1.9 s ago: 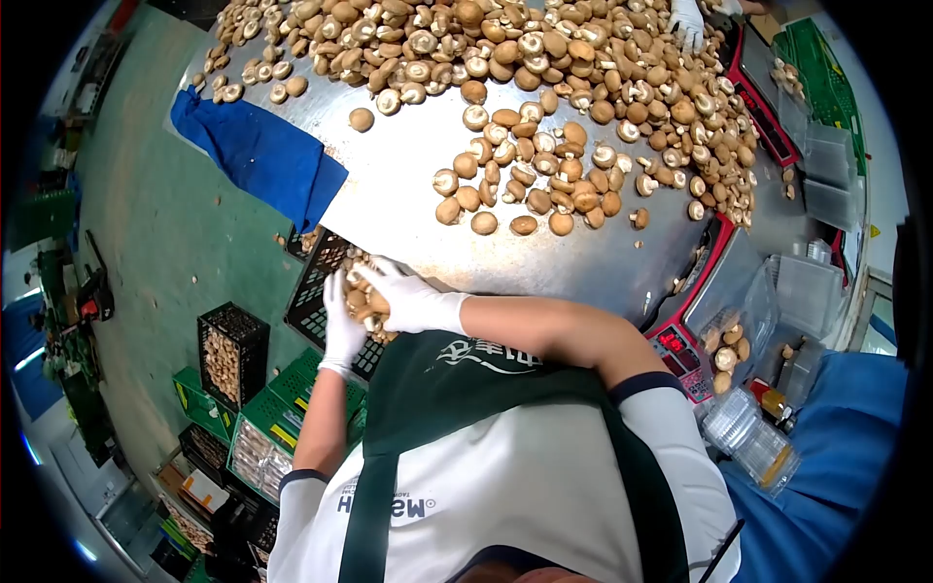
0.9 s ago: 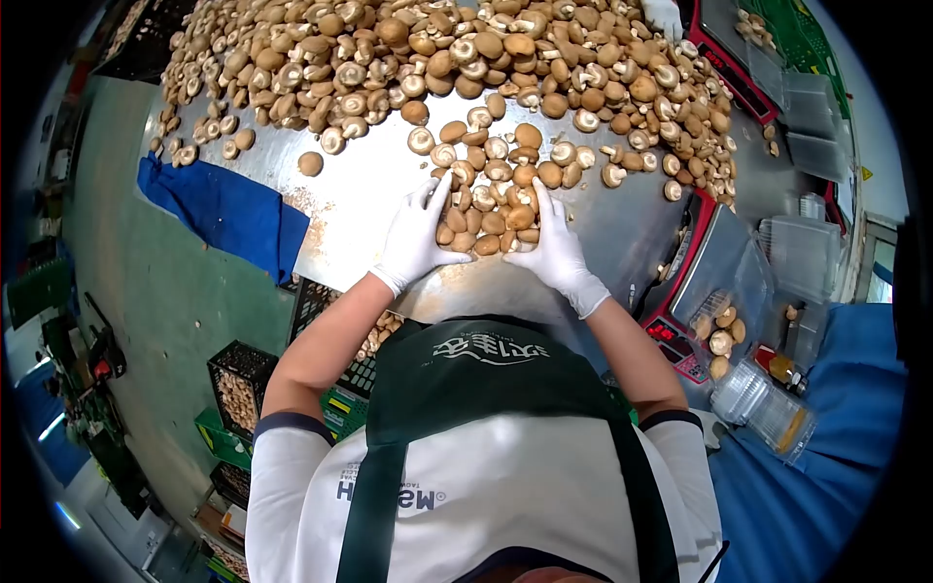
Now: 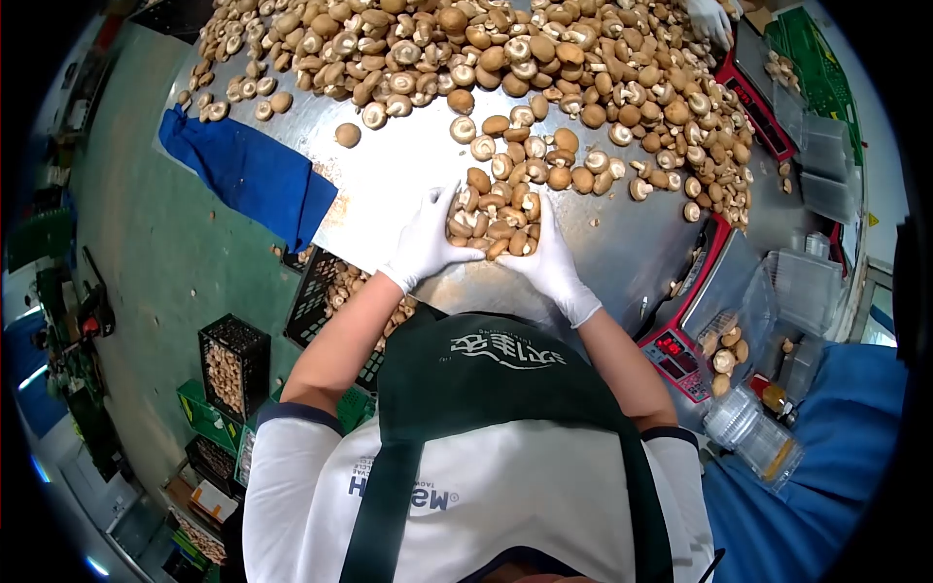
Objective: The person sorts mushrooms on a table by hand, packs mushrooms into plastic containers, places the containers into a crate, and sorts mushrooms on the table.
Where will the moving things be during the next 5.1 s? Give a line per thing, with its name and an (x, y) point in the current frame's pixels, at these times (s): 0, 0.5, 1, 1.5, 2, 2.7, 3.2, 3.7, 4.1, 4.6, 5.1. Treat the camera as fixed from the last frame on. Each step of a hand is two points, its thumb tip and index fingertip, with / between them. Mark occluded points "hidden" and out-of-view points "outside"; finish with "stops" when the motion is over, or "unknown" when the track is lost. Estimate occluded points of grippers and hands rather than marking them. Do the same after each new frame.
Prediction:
handful of brown mushrooms: (496, 220) (415, 266) hidden hidden hidden hidden hidden hidden hidden hidden hidden
handful of brown mushrooms: (536, 150) (536, 150) (536, 150) (546, 161) (527, 176) (397, 271) hidden hidden hidden hidden hidden
round brown mushroom: hidden hidden hidden hidden hidden (551, 137) (556, 136) (560, 134) (580, 160) (584, 182) hidden
left hand: (482, 252)/(462, 180) (414, 297)/(394, 245) (409, 276)/(370, 225) (528, 185)/(509, 101) (527, 191)/(517, 137) (396, 274)/(378, 242) (396, 224)/(378, 191) (534, 139)/(533, 113) (523, 155)/(532, 134) (518, 217)/(493, 143) (517, 177)/(520, 134)
right hand: (497, 256)/(540, 192) (420, 301)/(427, 225) (491, 246)/(501, 214) (584, 204)/(615, 145) (534, 220)/(560, 147) (408, 307)/(398, 238) (508, 144)/(531, 113) (553, 136)/(566, 119) (599, 154)/(573, 145) (591, 178)/(583, 160) (524, 191)/(528, 139)

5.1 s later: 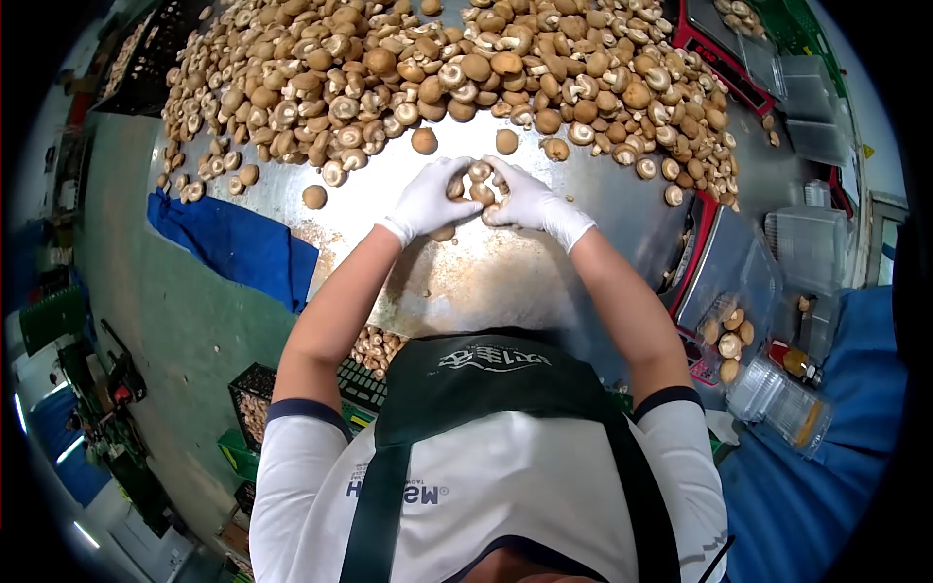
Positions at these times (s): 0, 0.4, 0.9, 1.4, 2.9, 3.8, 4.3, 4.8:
small handful of mushrooms: (477, 185) (433, 268) hidden hidden hidden hidden hidden hidden
small brown mushroom: hidden hidden hidden hidden (634, 199) (629, 256) hidden hidden
small handful of mushrooms: hidden hidden hidden hidden (602, 161) (567, 205) (490, 275) hidden
left hand: (478, 208)/(473, 162) (451, 284)/(426, 232) (369, 363)/(340, 335) (535, 296)/(543, 251) (612, 169)/(613, 130) (574, 209)/(573, 205) (490, 294)/(493, 256) (339, 325)/(314, 300)
right hand: (487, 221)/(483, 164) (433, 291)/(429, 246) (434, 331)/(409, 291) (753, 346)/(770, 332) (625, 201)/(648, 181) (630, 255)/(634, 229) (502, 287)/(493, 254) (399, 270)/(381, 247)

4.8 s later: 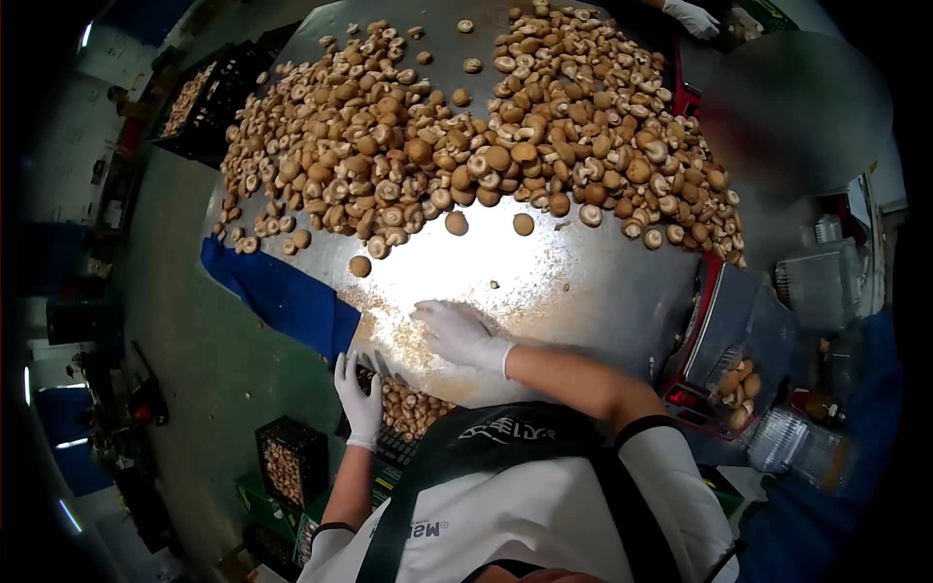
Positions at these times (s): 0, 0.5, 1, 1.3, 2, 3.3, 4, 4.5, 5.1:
small handful of mushrooms: hidden hidden (600, 226) (541, 274) (462, 354) hidden hidden hidden hidden
heap of brown mushrooms: hidden (388, 164) (388, 164) (388, 164) (388, 164) (392, 176) (394, 176) (446, 187) (566, 191)
left hand: (374, 379)/(354, 354) (528, 177)/(519, 143) (569, 227)/(562, 186) (547, 268)/(544, 247) (440, 325)/(463, 307) (304, 194)/(288, 192) (330, 151)/(325, 139) (384, 132)/(371, 117) (523, 129)/(515, 99)
right hand: (431, 334)/(416, 313) (548, 174)/(544, 155) (599, 232)/(609, 213) (541, 285)/(546, 253) (464, 323)/(451, 305) (432, 119)/(427, 94) (367, 117)/(356, 103) (408, 141)/(400, 126) (551, 145)/(548, 121)

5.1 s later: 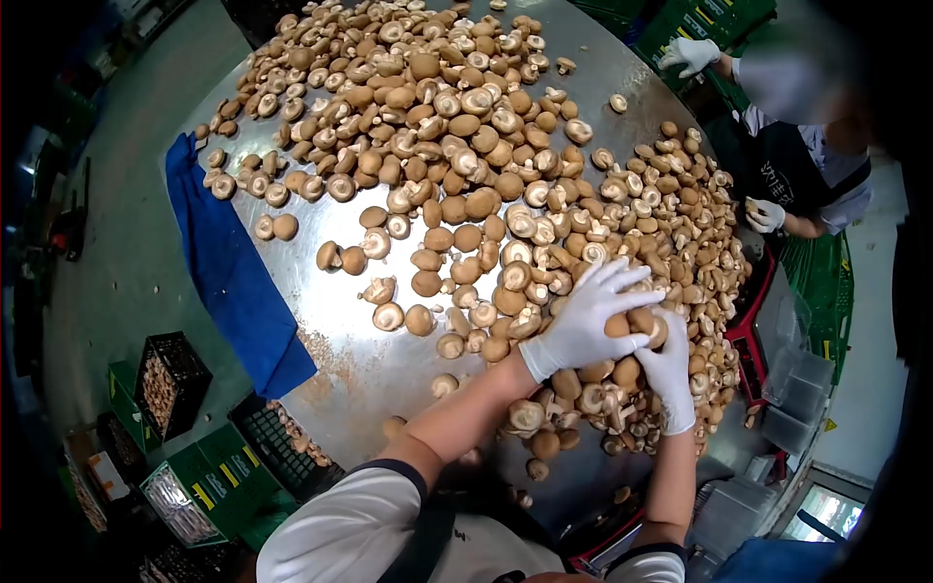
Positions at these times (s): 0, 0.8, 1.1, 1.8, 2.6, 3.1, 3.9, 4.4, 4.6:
left hand: (637, 336)/(656, 296) (483, 264)/(497, 235) (507, 262)/(527, 255) (448, 365)/(482, 358) (255, 413)/(232, 388) (479, 474)/(485, 445) (418, 470)/(409, 438) (461, 474)/(483, 466) (458, 477)/(484, 465)
right hand: (634, 342)/(650, 315) (642, 431)/(690, 394) (626, 439)/(672, 404) (501, 431)/(532, 397) (483, 540)/(486, 525) (578, 453)/(588, 438) (541, 515)/(567, 504) (535, 546)/(572, 539) (538, 522)/(567, 513)

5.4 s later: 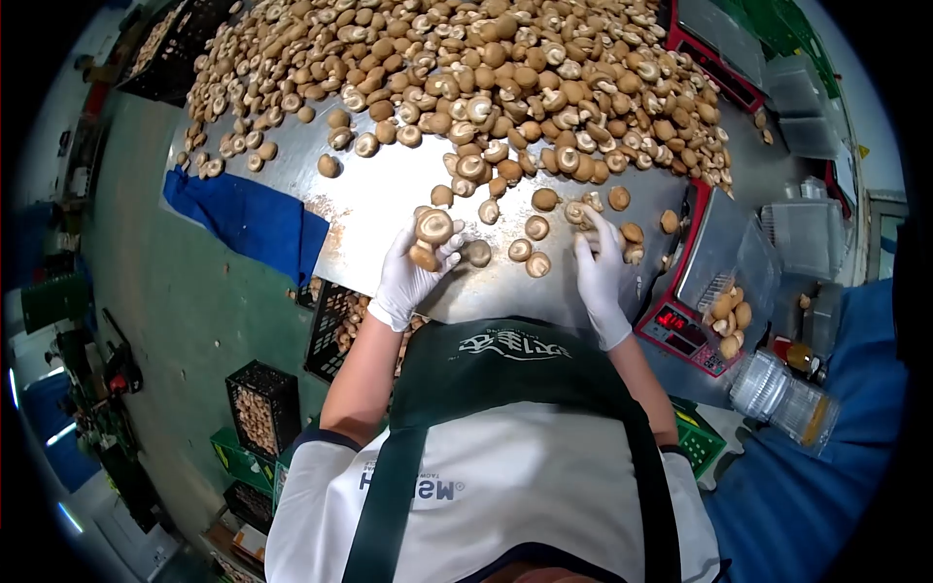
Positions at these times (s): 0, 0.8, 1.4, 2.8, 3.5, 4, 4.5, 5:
handful of large mushrooms: (430, 239) (372, 226) (447, 171) (466, 254) (459, 251) (451, 259) (444, 253) (657, 272)
large brown mushroom: hidden hidden hidden hidden (577, 171) (596, 157) (544, 164) (667, 265)
left hand: (407, 217)/(444, 211) (357, 204)/(367, 193) (456, 187)/(453, 150) (455, 227)/(476, 220) (444, 217)/(468, 214) (430, 222)/(468, 224) (421, 218)/(461, 219) (654, 276)/(653, 233)
right hand: (579, 237)/(585, 210) (533, 165)/(531, 158) (528, 181)/(530, 154) (666, 156)/(650, 139) (575, 183)/(571, 156) (589, 159)/(583, 133) (554, 174)/(541, 162) (666, 290)/(671, 247)

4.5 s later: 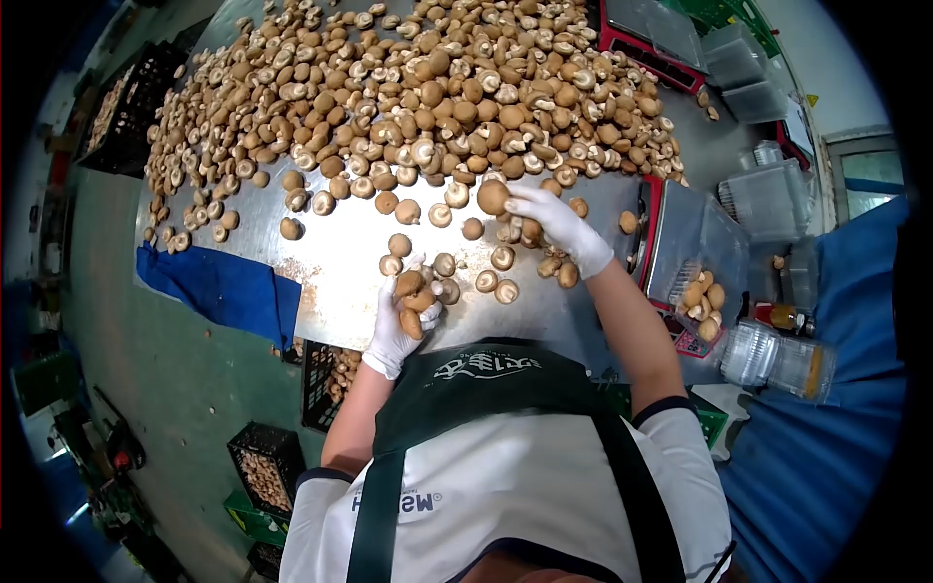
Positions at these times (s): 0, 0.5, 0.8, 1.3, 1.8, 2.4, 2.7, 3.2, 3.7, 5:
handful of large mushrooms: (414, 300) (611, 280) (743, 317) (739, 296) (728, 289) stops
large brown mushroom: (494, 197) (627, 273) hidden hidden hidden hidden hidden hidden hidden hidden
round brown mushroom: hidden hidden hidden hidden hidden (593, 274) (537, 332) (572, 332) (567, 328) (643, 335)
pale brown mushroom: hidden hidden hidden hidden hidden (773, 316) (760, 339) hidden hidden hidden
left hand: (386, 271)/(424, 264) (615, 288)/(609, 245) (735, 337)/(754, 285) (724, 306)/(748, 269) (713, 304)/(731, 274) (578, 266)/(588, 256) (537, 323)/(541, 318) (576, 343)/(582, 312) (562, 342)/(572, 311) (725, 277)/(724, 265)
right hand: (504, 205)/(491, 194) (631, 296)/(628, 254) (748, 328)/(761, 305) (751, 312)/(769, 290) (735, 287)/(747, 268) (763, 323)/(776, 308) (754, 344)/(763, 331) (735, 293)/(753, 279) (599, 333)/(596, 308) (717, 301)/(731, 279)

